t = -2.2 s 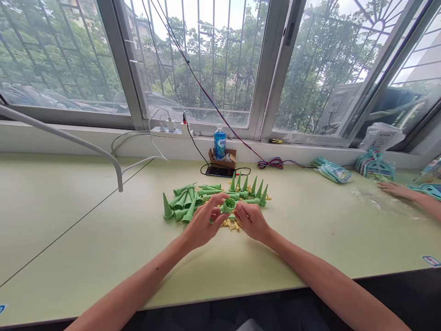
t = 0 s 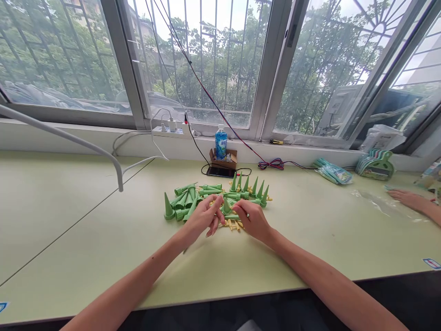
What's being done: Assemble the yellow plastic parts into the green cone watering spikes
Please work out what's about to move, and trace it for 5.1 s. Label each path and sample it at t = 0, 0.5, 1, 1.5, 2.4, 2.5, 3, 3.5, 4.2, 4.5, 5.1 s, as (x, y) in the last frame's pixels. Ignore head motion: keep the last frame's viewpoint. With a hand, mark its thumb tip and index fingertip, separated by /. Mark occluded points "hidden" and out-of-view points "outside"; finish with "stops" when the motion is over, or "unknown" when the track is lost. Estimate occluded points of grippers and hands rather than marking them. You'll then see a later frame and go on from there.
green cone watering spike: (228, 205) (227, 211) (228, 214) (229, 206) (226, 212) (227, 213) (230, 206) (231, 203) (227, 211) (229, 215) (230, 204)
small yellow plastic valve: hidden hidden hidden (235, 204) (233, 213) (234, 213) hidden hidden (233, 209) stops
left hand: (225, 196)/(225, 205) (230, 202)/(228, 206) (233, 216)/(228, 199) (224, 195)/(224, 199) (227, 200)/(230, 203) (229, 201)/(230, 202) (232, 215)/(229, 191) (226, 197)/(224, 198) (231, 203)/(229, 202) (232, 214)/(227, 197) (228, 203)/(224, 199)
right hand: (235, 206)/(235, 214) (236, 210)/(236, 218) (238, 204)/(241, 217) (239, 203)/(239, 212) (238, 213)/(238, 220) (238, 212)/(238, 221) (239, 207)/(245, 221) (239, 202)/(241, 214) (236, 208)/(236, 216) (238, 206)/(240, 218) (240, 202)/(239, 214)

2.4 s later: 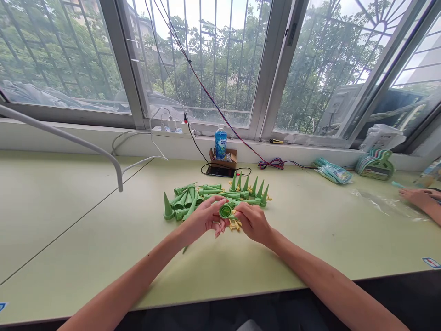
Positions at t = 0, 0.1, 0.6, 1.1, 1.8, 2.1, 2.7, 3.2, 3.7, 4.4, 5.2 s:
green cone watering spike: (225, 211) (227, 212) (230, 205) (231, 202) (227, 211) (229, 215) (230, 203) (223, 210) (224, 213) (231, 201) (226, 210)
left hand: (227, 200)/(229, 203) (228, 201)/(229, 202) (232, 215)/(229, 191) (225, 196)/(224, 198) (231, 203)/(228, 201) (232, 214)/(227, 197) (227, 203)/(224, 199) (226, 199)/(224, 205) (229, 204)/(227, 203) (231, 209)/(227, 195) (228, 201)/(227, 203)
right hand: (237, 212)/(237, 220) (238, 212)/(238, 220) (239, 207)/(245, 220) (239, 202)/(240, 214) (236, 208)/(236, 216) (237, 206)/(240, 218) (240, 201)/(238, 213) (233, 210)/(232, 216) (234, 212)/(235, 220) (239, 203)/(239, 216) (235, 209)/(235, 216)

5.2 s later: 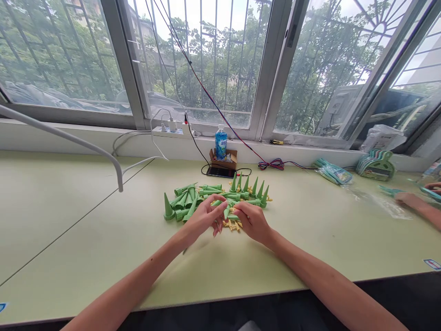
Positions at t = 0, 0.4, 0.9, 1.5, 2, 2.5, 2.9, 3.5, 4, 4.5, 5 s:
green cone watering spike: (227, 211) (228, 212) (229, 206) (222, 211) (226, 217) (232, 201) (229, 205) (225, 210) (225, 212) (228, 218) (230, 204)
left hand: (229, 202)/(227, 203) (232, 216)/(230, 198) (223, 195)/(224, 198) (225, 199)/(229, 205) (230, 208)/(230, 201) (231, 209)/(228, 191) (224, 195)/(223, 202) (229, 201)/(225, 205) (229, 204)/(226, 203) (231, 213)/(228, 198) (223, 198)/(225, 198)
right hand: (236, 210)/(235, 216) (237, 208)/(240, 221) (237, 204)/(237, 213) (233, 214)/(233, 220) (237, 213)/(237, 225) (240, 203)/(241, 218) (237, 204)/(236, 212) (233, 211)/(235, 213) (234, 211)/(238, 218) (237, 207)/(244, 220) (239, 204)/(240, 212)

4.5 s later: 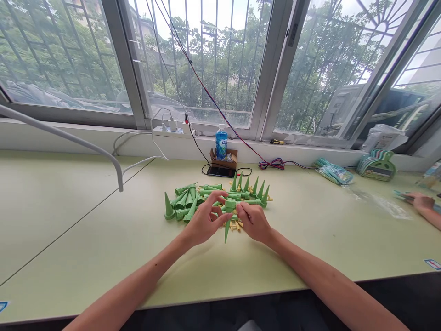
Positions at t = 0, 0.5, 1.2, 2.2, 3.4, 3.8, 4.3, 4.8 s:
green cone watering spike: (228, 218) (230, 203) (222, 213) (228, 205) (228, 214) (228, 209) (230, 200) (222, 213)
small yellow plastic valve: hidden hidden (229, 213) hidden hidden hidden (236, 202) (229, 212)
left hand: (232, 213)/(228, 197) (224, 198)/(225, 198) (224, 197)/(230, 205) (232, 214)/(229, 193) (230, 207)/(229, 203) (230, 216)/(229, 199) (225, 198)/(224, 198) (228, 201)/(227, 204)
right hand: (238, 207)/(244, 220) (239, 204)/(240, 212) (233, 213)/(235, 218) (236, 207)/(243, 219) (236, 209)/(242, 220) (237, 207)/(243, 220) (238, 204)/(238, 211) (233, 215)/(233, 217)

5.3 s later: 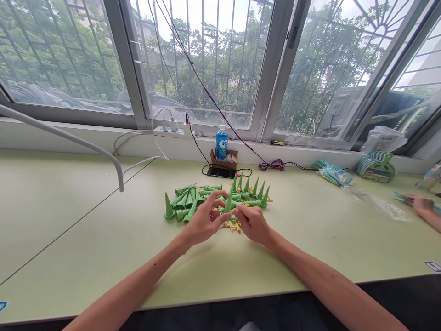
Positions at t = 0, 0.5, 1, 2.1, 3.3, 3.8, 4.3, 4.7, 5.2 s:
green cone watering spike: (228, 206) (231, 200) (225, 208) (231, 203) (231, 204) (230, 202) (227, 211) (229, 215) (231, 203)
left hand: (232, 213)/(229, 197) (226, 201)/(222, 194) (227, 199)/(224, 204) (228, 202)/(224, 197) (232, 213)/(229, 194) (224, 198)/(223, 196) (229, 201)/(228, 204) (232, 216)/(230, 202) (230, 210)/(228, 198)
right hand: (236, 211)/(244, 223) (238, 204)/(239, 214) (234, 213)/(234, 218) (238, 205)/(240, 215) (237, 210)/(244, 223) (238, 204)/(240, 215) (236, 211)/(236, 219) (238, 209)/(242, 222) (239, 205)/(240, 218)

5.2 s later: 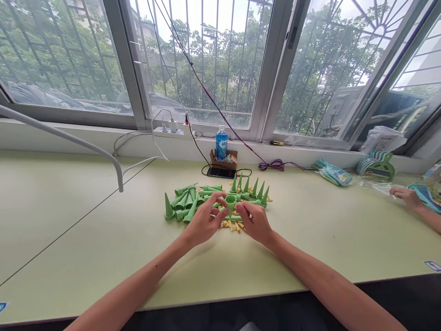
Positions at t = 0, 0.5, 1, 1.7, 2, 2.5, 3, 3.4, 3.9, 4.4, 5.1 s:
green cone watering spike: (231, 203) (222, 214) (224, 218) (227, 206) (226, 206) (224, 206) (223, 209) (221, 210) (221, 211) (222, 206) (221, 207)
left hand: (230, 210)/(228, 199) (225, 197)/(228, 206) (229, 205)/(229, 205) (230, 215)/(229, 196) (232, 212)/(232, 204) (234, 214)/(230, 206) (233, 214)/(231, 211) (233, 214)/(232, 216) (233, 214)/(234, 214) (230, 207)/(233, 207) (224, 198)/(228, 199)
right hand: (239, 205)/(240, 218) (233, 215)/(232, 219) (234, 215)/(236, 222) (234, 212)/(246, 223) (232, 213)/(244, 224) (233, 214)/(238, 223) (236, 213)/(241, 224) (236, 213)/(242, 224) (236, 212)/(243, 224) (235, 211)/(242, 223) (233, 214)/(238, 225)

